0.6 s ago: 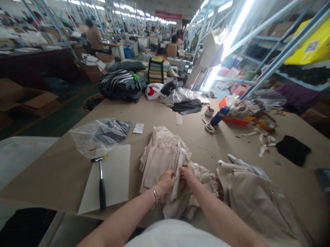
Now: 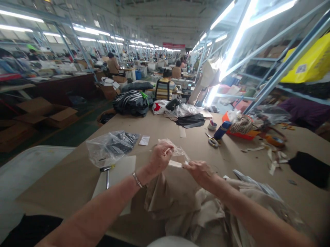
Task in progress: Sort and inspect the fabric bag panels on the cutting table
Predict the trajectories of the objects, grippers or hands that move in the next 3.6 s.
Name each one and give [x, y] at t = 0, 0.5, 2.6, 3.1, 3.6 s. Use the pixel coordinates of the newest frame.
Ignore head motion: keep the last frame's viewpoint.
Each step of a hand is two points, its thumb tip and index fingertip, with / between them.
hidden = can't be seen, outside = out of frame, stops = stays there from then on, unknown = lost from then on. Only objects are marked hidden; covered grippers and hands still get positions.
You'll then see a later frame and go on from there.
beige fabric bag panel: [173, 190] [188, 191] [211, 207] [243, 219] [265, 227]
left hand: [173, 151]/[174, 152] [185, 174]/[186, 167] [208, 158]/[205, 155] [174, 182]/[175, 184] [178, 184]/[173, 172]

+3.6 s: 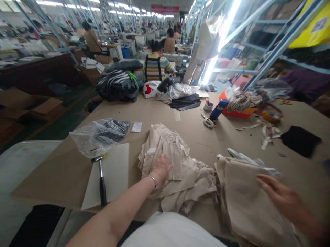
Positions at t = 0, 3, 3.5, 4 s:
beige fabric bag panel: [253, 199] [256, 216] [256, 216] hidden
beige fabric bag panel: [168, 163] [183, 183] [205, 169] [242, 192]
beige fabric bag panel: hidden [149, 181] [149, 181] [165, 171]
left hand: [171, 167]/[166, 157] [162, 151]/[168, 154] [179, 139]/[182, 135] [151, 153]/[152, 151]

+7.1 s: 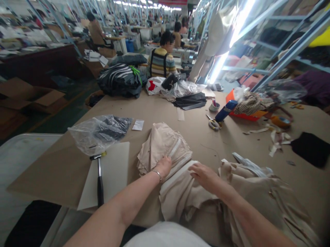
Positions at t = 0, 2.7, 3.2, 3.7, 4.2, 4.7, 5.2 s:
beige fabric bag panel: [183, 189] [251, 218] outside outside stops
beige fabric bag panel: hidden hidden [183, 189] [176, 193] [169, 196] [156, 200] [172, 189]
right hand: [193, 173]/[188, 171] [239, 167]/[240, 169] [246, 191]/[239, 183] [178, 168]/[178, 170] [173, 174]/[168, 166] [162, 182]/[158, 181] [168, 169]/[166, 168]

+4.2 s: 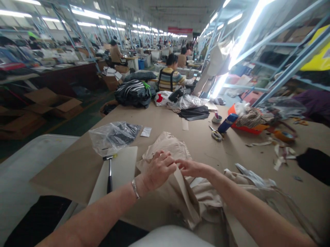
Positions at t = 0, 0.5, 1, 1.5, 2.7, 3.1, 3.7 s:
beige fabric bag panel: [175, 192] [164, 194] [177, 187] [179, 190] [192, 173] [243, 168] [288, 242]
beige fabric bag panel: [206, 199] [206, 199] [206, 199] [206, 199] [206, 199] [206, 199] [213, 192]
left hand: [173, 167]/[174, 169] [154, 172]/[160, 169] [171, 166]/[169, 165] [168, 209]/[184, 202] unknown
right hand: [178, 174]/[174, 169] [169, 181]/[165, 181] [174, 169]/[172, 169] [183, 168]/[183, 169] [211, 151]/[206, 154] [259, 160]/[254, 163] [292, 211]/[288, 200]

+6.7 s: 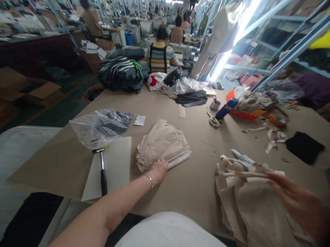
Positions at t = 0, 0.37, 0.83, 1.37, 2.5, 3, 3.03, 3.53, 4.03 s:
beige fabric bag panel: [165, 145] [165, 150] [161, 162] [171, 171] [192, 171] [223, 185] [225, 186] [253, 198] [256, 191]
beige fabric bag panel: hidden hidden hidden hidden [155, 143] [155, 143] [155, 143] [157, 139] [173, 159]
left hand: [164, 171]/[166, 167] [163, 164]/[165, 164] [159, 159]/[157, 158] [164, 167]/[159, 160] unknown

